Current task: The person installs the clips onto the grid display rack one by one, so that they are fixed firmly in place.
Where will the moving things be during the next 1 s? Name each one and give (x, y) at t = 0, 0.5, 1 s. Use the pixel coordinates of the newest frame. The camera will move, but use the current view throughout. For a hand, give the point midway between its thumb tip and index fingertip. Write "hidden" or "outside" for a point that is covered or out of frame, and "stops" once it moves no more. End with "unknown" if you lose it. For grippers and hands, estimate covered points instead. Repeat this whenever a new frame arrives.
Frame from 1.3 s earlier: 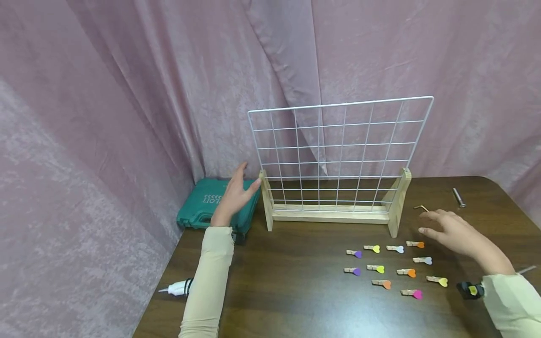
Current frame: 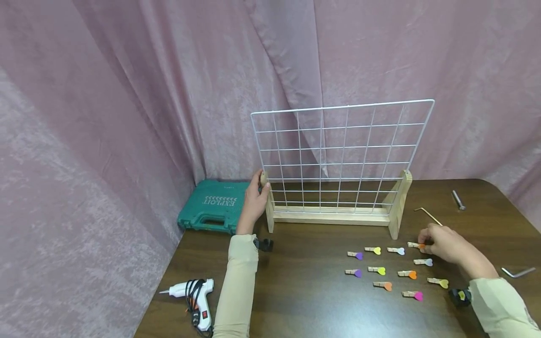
orange heart wooden clip: (417, 246) (416, 244) (409, 231)
right hand: (417, 248) (417, 245) (409, 230)

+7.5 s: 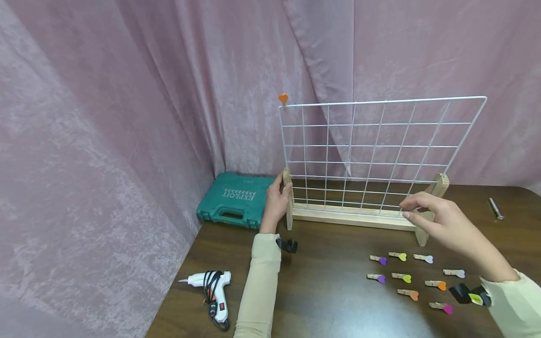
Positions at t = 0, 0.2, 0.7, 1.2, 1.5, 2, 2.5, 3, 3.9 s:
white heart wooden clip: (423, 258) (423, 258) (423, 258) (424, 259) (424, 260) (421, 260) (412, 243) (403, 223) (359, 181)
right hand: (398, 212) (406, 226) (420, 257) (426, 266) (427, 265) (422, 262) (413, 245) (403, 225) (361, 179)

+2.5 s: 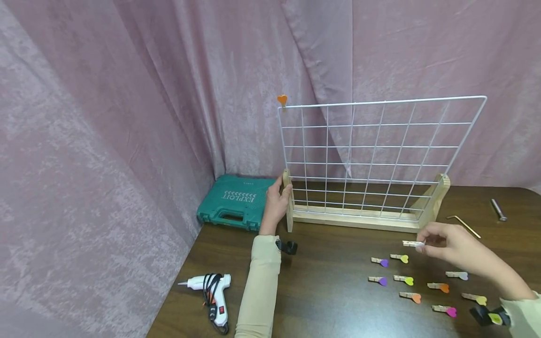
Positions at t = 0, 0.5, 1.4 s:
white heart wooden clip: (413, 244) (404, 224) (359, 182)
right hand: (414, 247) (405, 226) (361, 180)

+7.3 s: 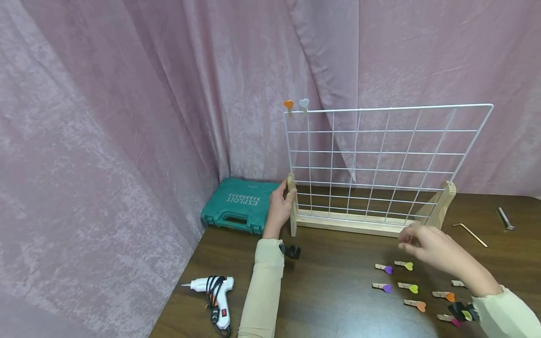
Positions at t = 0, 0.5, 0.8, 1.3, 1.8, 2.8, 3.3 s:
yellow heart wooden clip: (404, 265) (405, 265) (405, 266) (403, 264) (401, 245) (370, 189) (353, 148)
right hand: (395, 244) (403, 266) (408, 270) (407, 266) (402, 246) (371, 187) (352, 147)

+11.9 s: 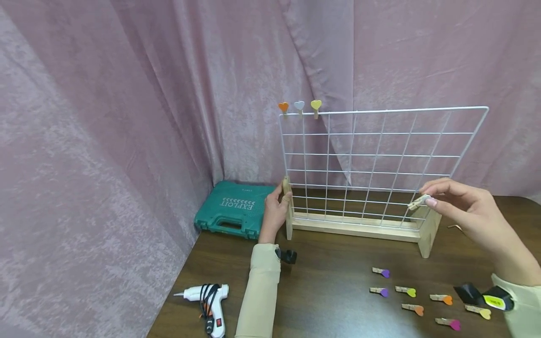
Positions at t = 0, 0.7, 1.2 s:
white heart wooden clip: (419, 202) (372, 153) (356, 114)
right hand: (422, 200) (374, 152) (359, 113)

